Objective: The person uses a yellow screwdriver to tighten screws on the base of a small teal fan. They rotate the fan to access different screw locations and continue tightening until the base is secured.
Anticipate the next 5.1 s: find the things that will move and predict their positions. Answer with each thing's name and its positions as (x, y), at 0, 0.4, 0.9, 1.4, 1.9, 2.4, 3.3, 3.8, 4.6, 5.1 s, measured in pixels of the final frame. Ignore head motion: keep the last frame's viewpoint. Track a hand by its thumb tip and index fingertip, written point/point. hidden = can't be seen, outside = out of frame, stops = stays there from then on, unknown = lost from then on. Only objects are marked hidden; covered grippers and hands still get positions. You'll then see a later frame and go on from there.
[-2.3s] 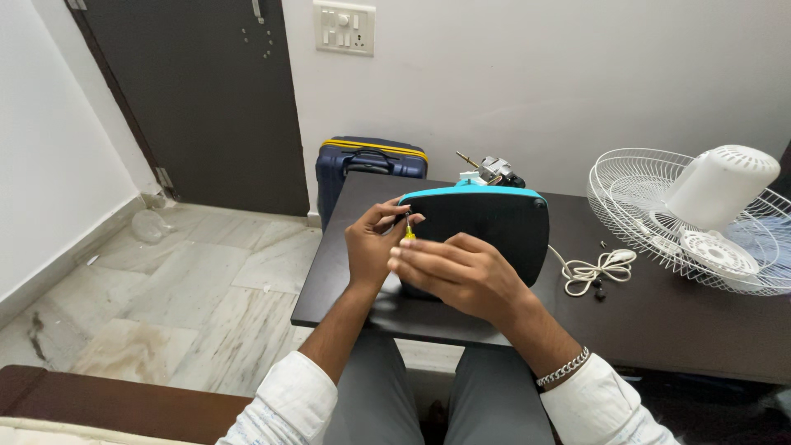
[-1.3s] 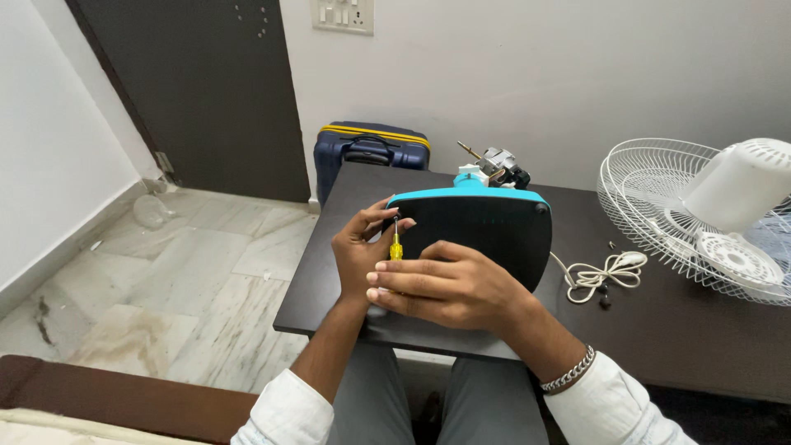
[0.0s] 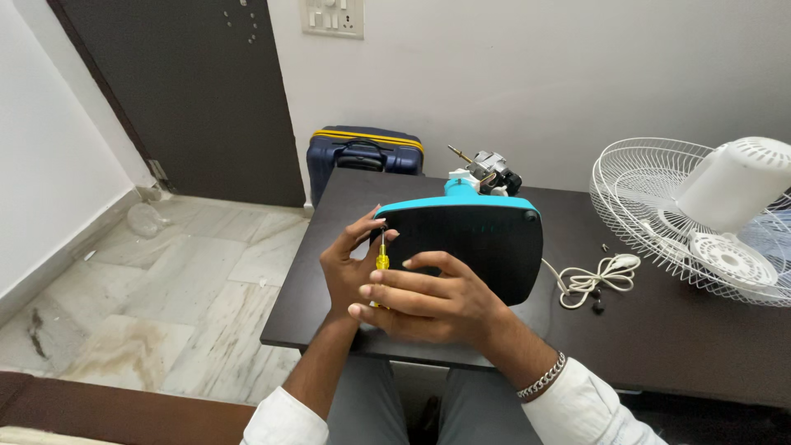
right hand: (376, 308)/(354, 315) (375, 301)/(346, 313) (380, 308)/(360, 311) (387, 301)/(364, 308) (384, 299)/(359, 308) (378, 306)/(362, 307) (384, 312)/(365, 305) (391, 298)/(375, 296) (394, 304)/(384, 302) (397, 308)/(382, 309)

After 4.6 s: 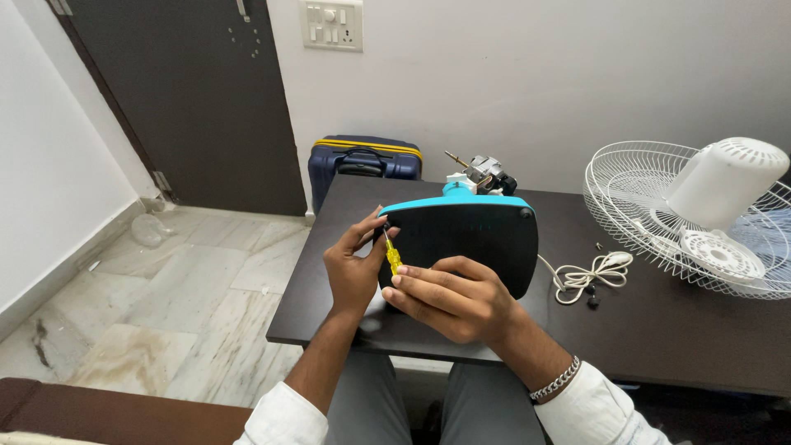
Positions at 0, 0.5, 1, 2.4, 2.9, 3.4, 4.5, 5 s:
right hand: (395, 295)/(385, 293) (398, 299)/(383, 299) (399, 301)/(384, 300) (394, 292)/(385, 294) (389, 304)/(367, 296) (384, 299)/(368, 301) (394, 298)/(391, 291) (397, 301)/(371, 305)

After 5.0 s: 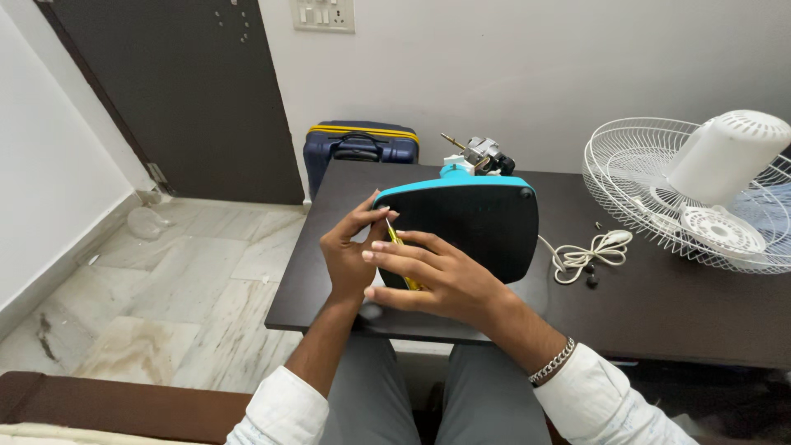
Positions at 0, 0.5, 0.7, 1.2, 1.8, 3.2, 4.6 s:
teal fan body with black base: (456, 230) (457, 233) (457, 233) (435, 226) (452, 217) (467, 216) (475, 218)
yellow screwdriver: (398, 244) (426, 267) (487, 303) (632, 288) (610, 287) (455, 289) (436, 284)
small black rubber foot with screw: (592, 281) (592, 281) (592, 281) (592, 281) (602, 277) (425, 283) (402, 277)
left hand: (390, 218)/(387, 208) (395, 216)/(386, 202) (396, 216)/(388, 208) (380, 203)/(353, 189) (451, 224)/(437, 206) (395, 259)/(395, 242) (400, 267)/(402, 242)
right hand: (393, 288)/(365, 292) (417, 309)/(433, 287) (462, 319)/(480, 297) (600, 286)/(602, 273) (594, 289)/(593, 276) (432, 291)/(431, 277) (407, 283)/(416, 275)

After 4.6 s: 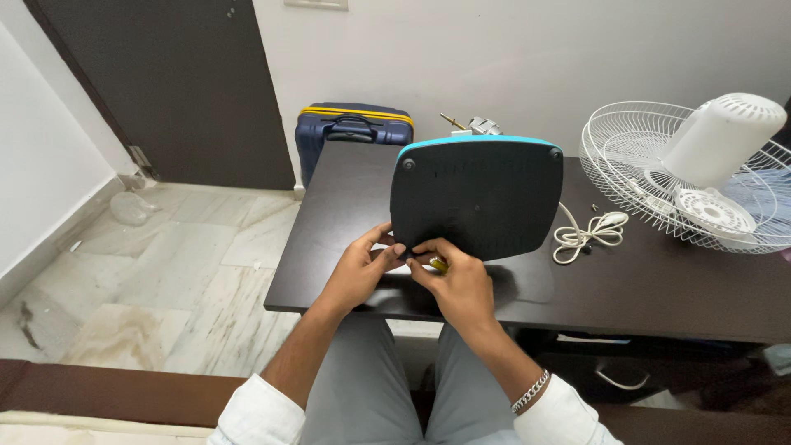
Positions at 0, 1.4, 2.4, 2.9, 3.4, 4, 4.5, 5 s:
teal fan body with black base: (476, 198) (471, 201) (467, 207) stops
yellow screwdriver: (438, 263) (434, 267) (459, 268) (479, 284) (441, 309) stops
small black rubber foot with screw: (405, 255) (402, 259) (403, 264) (406, 271) stops
left hand: (401, 246)/(402, 223) (398, 250)/(399, 228) (398, 257)/(397, 230) (409, 280)/(392, 224) (405, 281)/(394, 228) (404, 276)/(398, 228) (403, 277)/(396, 228) (402, 279)/(380, 213)
right hand: (409, 262)/(418, 254) (408, 265)/(414, 259) (431, 266)/(435, 254) (462, 265)/(454, 258) (430, 304)/(437, 299) (425, 301)/(433, 304) (419, 308)/(430, 303) (424, 300)/(432, 302)

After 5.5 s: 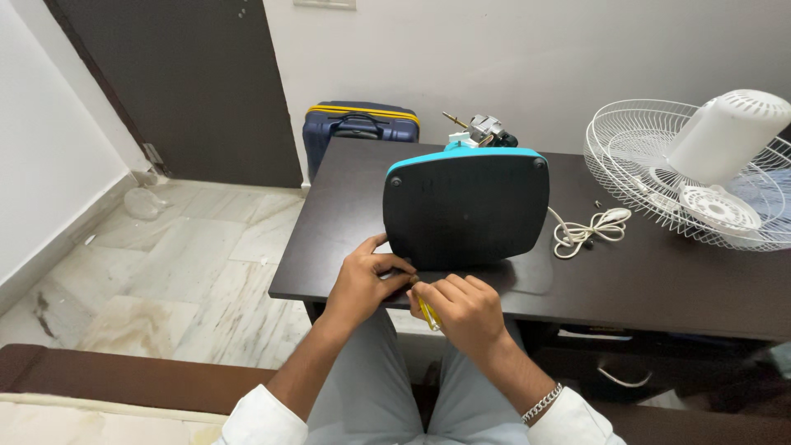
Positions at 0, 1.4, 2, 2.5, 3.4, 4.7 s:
teal fan body with black base: (466, 206) (468, 206) (465, 204) (467, 200) (475, 182) (471, 183)
yellow screwdriver: (426, 309) (405, 296) (409, 296) (409, 283) (419, 263) (411, 269)
small black rubber foot with screw: hidden hidden (404, 261) (403, 255) (409, 239) (406, 242)
left hand: (407, 278)/(408, 267) (406, 273)/(408, 264) (406, 268)/(380, 241) (401, 238)/(402, 223) (405, 219)/(407, 209) (404, 221)/(405, 213)
right hand: (412, 290)/(422, 288) (397, 331)/(384, 338) (404, 332)/(394, 338) (405, 315)/(396, 320) (415, 286)/(407, 293) (402, 292)/(395, 303)

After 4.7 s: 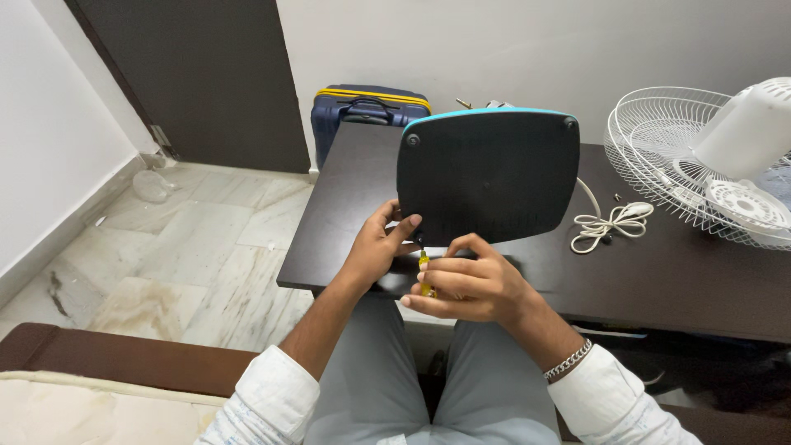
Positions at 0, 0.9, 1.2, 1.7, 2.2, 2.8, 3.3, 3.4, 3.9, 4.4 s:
teal fan body with black base: (488, 177) (480, 172) (474, 169) (475, 171) stops
right hand: (414, 290)/(406, 302) (426, 294)/(416, 293) (424, 289)/(419, 288) (426, 294)/(413, 288) (429, 284)/(415, 278) (418, 294)/(405, 297) (422, 296)/(412, 291) (422, 296)/(412, 292) (421, 293)/(409, 291) (426, 294)/(410, 283)

